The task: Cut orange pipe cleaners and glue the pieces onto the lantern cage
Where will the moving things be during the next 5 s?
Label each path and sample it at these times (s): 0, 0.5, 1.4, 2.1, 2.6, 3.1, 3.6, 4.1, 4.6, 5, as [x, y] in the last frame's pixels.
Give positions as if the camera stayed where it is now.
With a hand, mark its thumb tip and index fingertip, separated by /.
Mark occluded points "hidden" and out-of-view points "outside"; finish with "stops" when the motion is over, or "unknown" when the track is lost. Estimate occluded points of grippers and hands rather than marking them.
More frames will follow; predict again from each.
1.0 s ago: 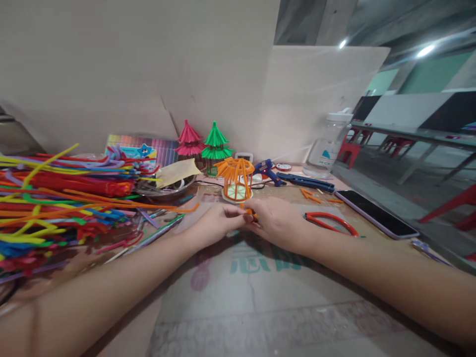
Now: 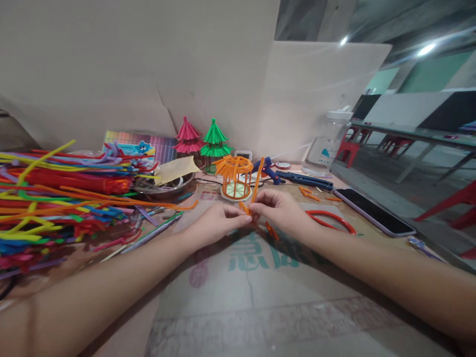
scissors with yellow and red handles: [315, 219] [315, 219] [315, 219] [309, 225] [324, 207] [316, 215] [307, 225] stops
right hand: [248, 208]/[252, 209] [247, 208]/[249, 210] [246, 213]/[252, 217] [327, 235]/[304, 218] [325, 221]/[306, 208] unknown

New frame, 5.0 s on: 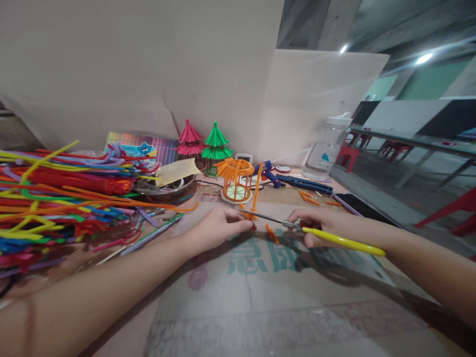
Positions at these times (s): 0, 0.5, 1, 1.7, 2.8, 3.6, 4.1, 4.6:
orange pipe cleaner length: [257, 187] [260, 190] [263, 208] [260, 207] [252, 197] stops
left hand: [254, 225]/[253, 231] [254, 225]/[253, 231] [246, 214]/[246, 219] [243, 210]/[244, 213] [250, 216]/[251, 222] [251, 219]/[252, 227] stops

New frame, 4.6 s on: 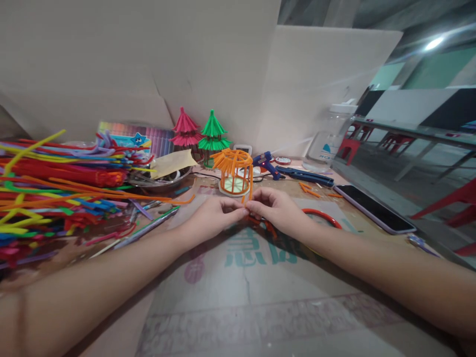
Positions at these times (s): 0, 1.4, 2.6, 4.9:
right hand: [246, 204]/[250, 207] [246, 205]/[248, 207] [244, 208]/[248, 209] [310, 226]/[298, 212]

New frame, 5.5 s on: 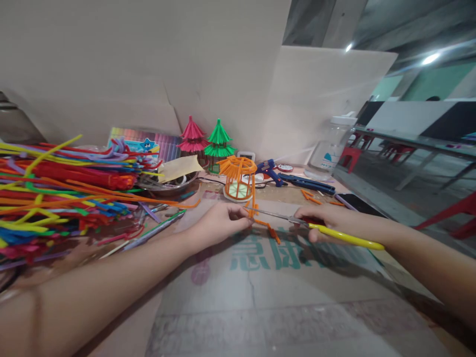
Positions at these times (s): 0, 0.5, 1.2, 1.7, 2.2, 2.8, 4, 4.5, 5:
scissors with yellow and red handles: [311, 225] [310, 226] [309, 226] [309, 226] [311, 230] [318, 217] [311, 221] stops
left hand: [252, 224]/[251, 228] [253, 224]/[252, 229] [253, 224]/[251, 230] [253, 224]/[251, 230] [253, 222]/[251, 230] [246, 211]/[245, 215] [247, 207]/[248, 214] [249, 211]/[252, 215] [250, 213]/[254, 219]
right hand: [304, 239]/[301, 232] [302, 240]/[301, 234] [303, 239]/[301, 234] [303, 239]/[301, 234] [297, 243]/[301, 236] [307, 229]/[308, 221] [261, 202]/[256, 204] [255, 197]/[258, 198] [248, 203]/[250, 204]

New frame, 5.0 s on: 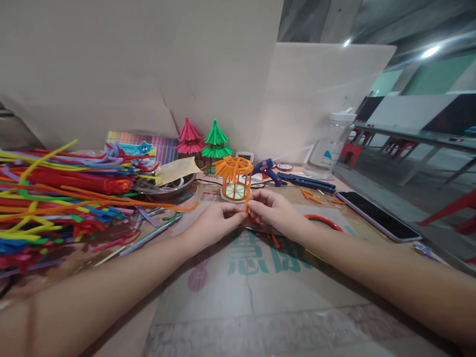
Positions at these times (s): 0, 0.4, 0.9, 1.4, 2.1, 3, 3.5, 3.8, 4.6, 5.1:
left hand: [248, 215]/[252, 221] [245, 213]/[251, 220] [247, 215]/[250, 224] [247, 216]/[250, 224] [246, 217]/[251, 222] [242, 218]/[243, 229] [249, 217]/[253, 225] [249, 217]/[252, 227] [248, 219]/[254, 225] [254, 223]/[257, 225]

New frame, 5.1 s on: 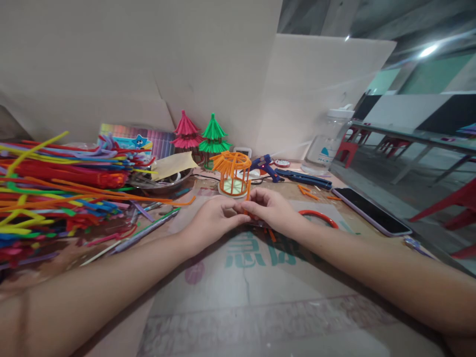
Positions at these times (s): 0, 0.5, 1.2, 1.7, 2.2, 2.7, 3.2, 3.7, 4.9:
scissors with yellow and red handles: [306, 216] [306, 216] [298, 231] [314, 223] [310, 223] [306, 224] stops
orange pipe cleaner length: [248, 192] [250, 191] [247, 193] [238, 186] [248, 192] [253, 196] [253, 197] [254, 197] [244, 201]
left hand: [251, 218]/[254, 220] [249, 213]/[250, 223] [247, 210]/[246, 220] [243, 200]/[241, 211] [247, 210]/[247, 220] [249, 214]/[248, 226] [249, 215]/[247, 225] [250, 215]/[249, 225] [239, 197]/[239, 209]
right hand: [239, 203]/[248, 207] [241, 204]/[248, 205] [306, 236]/[285, 227] [306, 230]/[301, 223] unknown

